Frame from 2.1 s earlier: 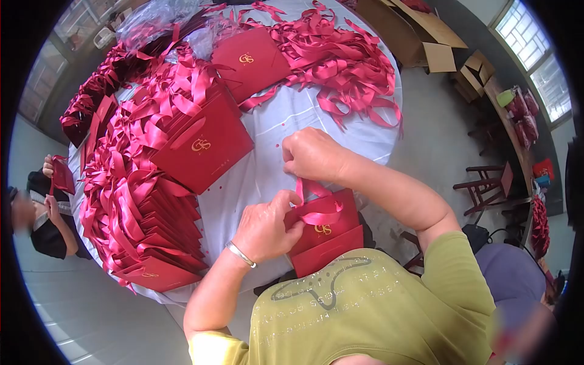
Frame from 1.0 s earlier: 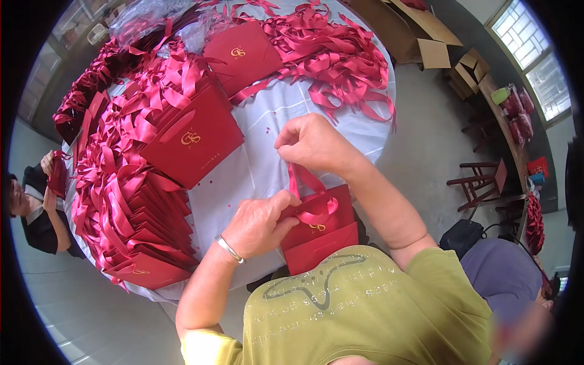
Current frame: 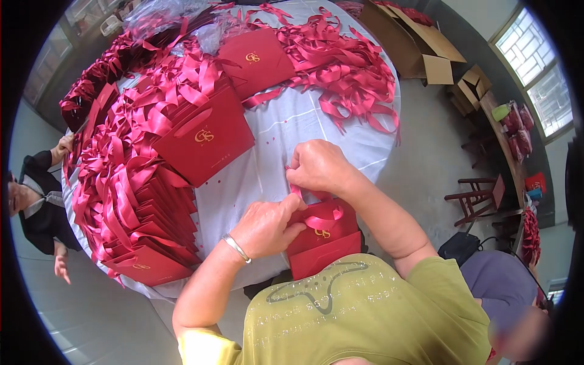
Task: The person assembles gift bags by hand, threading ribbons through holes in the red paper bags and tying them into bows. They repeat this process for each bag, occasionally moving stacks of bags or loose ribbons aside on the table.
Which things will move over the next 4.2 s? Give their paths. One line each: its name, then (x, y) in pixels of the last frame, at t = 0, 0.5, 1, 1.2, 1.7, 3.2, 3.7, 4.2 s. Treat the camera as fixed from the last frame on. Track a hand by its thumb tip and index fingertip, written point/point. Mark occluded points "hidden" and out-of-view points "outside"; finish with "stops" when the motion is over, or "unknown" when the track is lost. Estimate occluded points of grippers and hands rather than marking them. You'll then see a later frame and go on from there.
red paper gift bag with gold logo: (323, 237) (323, 239) (325, 239) (326, 239) (327, 237) (296, 197) (302, 198) (302, 199)
pink satin ribbon: (319, 222) (318, 221) (321, 225) (320, 225) (316, 210) (269, 141) (255, 159) (254, 159)
left hand: (302, 227)/(299, 210) (301, 229)/(300, 209) (305, 229)/(302, 210) (306, 228)/(303, 210) (305, 228)/(303, 210) (260, 180)/(254, 170) (271, 191)/(261, 173) (275, 195)/(267, 179)
right hand: (296, 171)/(301, 168) (295, 173)/(301, 171) (300, 166)/(302, 159) (299, 164)/(301, 152) (307, 145)/(310, 137) (303, 253)/(294, 227) (344, 131)/(346, 128) (336, 132)/(341, 129)

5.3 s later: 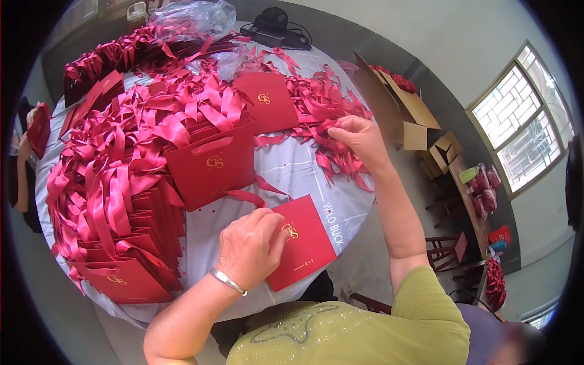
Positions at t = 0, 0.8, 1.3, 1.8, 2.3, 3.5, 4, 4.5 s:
red paper gift bag with gold logo: (296, 242) (290, 245) (290, 245) (290, 245) (291, 243) (293, 253) stops
pink satin ribbon: (328, 130) (281, 221) (297, 243) (317, 233) (366, 226) (361, 210) stops
left hand: (282, 233)/(278, 220) (286, 220)/(280, 210) (296, 236)/(302, 232) (298, 247)/(299, 234) (288, 221)/(286, 206) (294, 219)/(295, 219) stops
right hand: (328, 133)/(337, 134) (298, 256)/(301, 250) (296, 210)/(287, 219) (369, 185)/(358, 185) (311, 245)/(308, 238) (313, 219)/(316, 213) (313, 224)/(313, 219) (302, 225)/(305, 217)

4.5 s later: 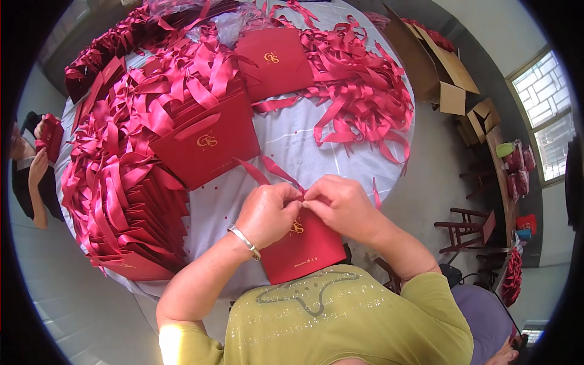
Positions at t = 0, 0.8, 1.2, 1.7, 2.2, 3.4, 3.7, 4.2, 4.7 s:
red paper gift bag with gold logo: (299, 235) (305, 245) (305, 246) stops
pink satin ribbon: (255, 173) (266, 184) stops
pink satin ribbon: (376, 197) (350, 221) (348, 225) (341, 229) (336, 224) stops
left hand: (297, 203)/(297, 199) (316, 217)/(302, 209) stops
right hand: (308, 206)/(311, 197) (309, 203)/(300, 203) (306, 205)/(301, 195) (283, 154)/(277, 151) (270, 166)/(266, 163) (306, 144)/(304, 135) (303, 143)/(301, 135) (303, 142)/(301, 136) (326, 148)/(322, 139)

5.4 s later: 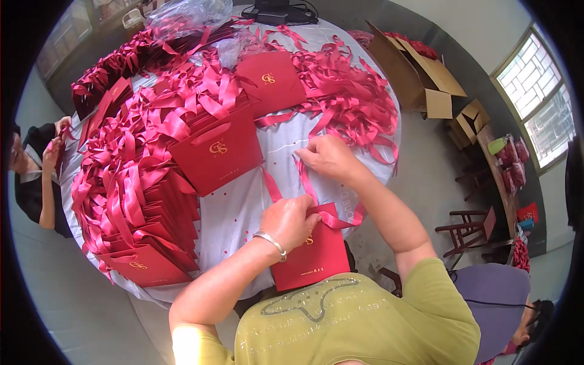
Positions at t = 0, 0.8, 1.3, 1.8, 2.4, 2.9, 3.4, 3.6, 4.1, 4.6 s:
pink satin ribbon: (272, 186) (272, 185) (274, 186) (273, 185) (272, 184) (270, 180) (265, 178) (261, 180) stops
pink satin ribbon: (336, 222) (333, 222) (334, 222) (340, 222) (358, 214) (328, 209) (303, 190) (306, 190) (302, 190) (299, 190)
left hand: (317, 217)/(307, 209) (318, 216)/(308, 211) (318, 216)/(308, 208) (319, 217)/(306, 213) (313, 213)/(307, 208) (297, 212)/(298, 212) (289, 210)/(297, 207) (283, 213)/(286, 213) (282, 215)/(283, 216) unknown
right hand: (301, 151)/(310, 156) (297, 157)/(306, 159) (297, 156)/(307, 159) (354, 230)/(357, 217) (398, 241)/(390, 229) (334, 212)/(340, 199) (306, 209)/(311, 201) (312, 207)/(317, 199) (300, 221)/(300, 212) (296, 218)/(297, 213)

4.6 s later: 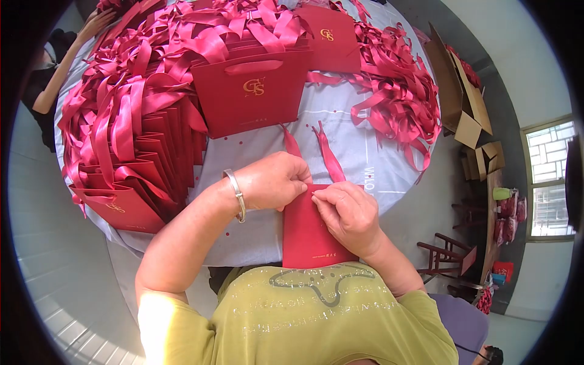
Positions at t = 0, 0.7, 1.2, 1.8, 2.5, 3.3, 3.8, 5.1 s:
red paper gift bag with gold logo: (322, 227) (322, 229) (329, 231) (336, 233) (336, 236) (338, 238) (341, 241) (339, 243)
pink satin ribbon: (293, 145) (293, 145) (300, 151) (292, 161) (298, 170) (299, 171) (307, 171) (310, 166)
pink satin ribbon: (334, 169) (333, 162) (361, 222) (365, 224) (353, 226) (346, 210) (355, 211) (352, 217)
right hand: (319, 199)/(324, 195) (310, 202)/(320, 196) (328, 183)/(321, 180) (318, 198)/(308, 191) (313, 159)/(316, 147) (302, 130)/(308, 125) (360, 199)/(362, 194) (320, 188)/(324, 177)

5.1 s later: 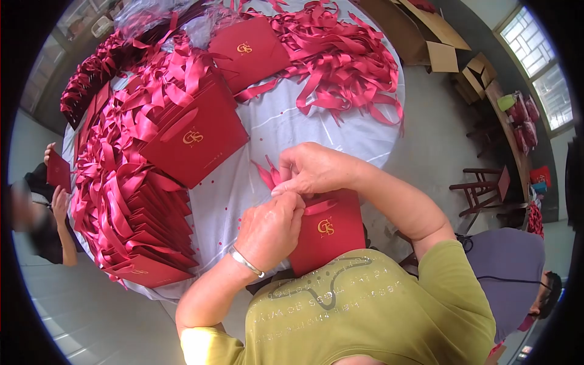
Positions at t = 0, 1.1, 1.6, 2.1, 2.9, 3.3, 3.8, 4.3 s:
red paper gift bag with gold logo: (325, 234) (326, 235) (312, 229) (196, 153) (193, 147) (196, 153) stops
pink satin ribbon: (266, 177) (271, 180) (281, 168) hidden hidden hidden hidden hidden
pink satin ribbon: (321, 206) (323, 206) (312, 196) (184, 132) (176, 138) (183, 139) stops
red paper gift bag with gold logo: (247, 52) (247, 52) (247, 52) (247, 52) (247, 52) (247, 52) (243, 52) (296, 79)
left hand: (297, 212)/(297, 208) (292, 205)/(278, 208) (278, 189)/(275, 189) (143, 177)/(106, 161) (226, 156)/(208, 142) (248, 167)/(241, 152) (253, 170)/(244, 155) (245, 166)/(236, 151)
right hand: (286, 191)/(289, 179) (327, 166)/(338, 160) (340, 189)/(339, 185) (216, 110)/(211, 104) (227, 136)/(230, 102) (290, 103)/(279, 89) (260, 81)/(251, 41) (310, 115)/(304, 72)

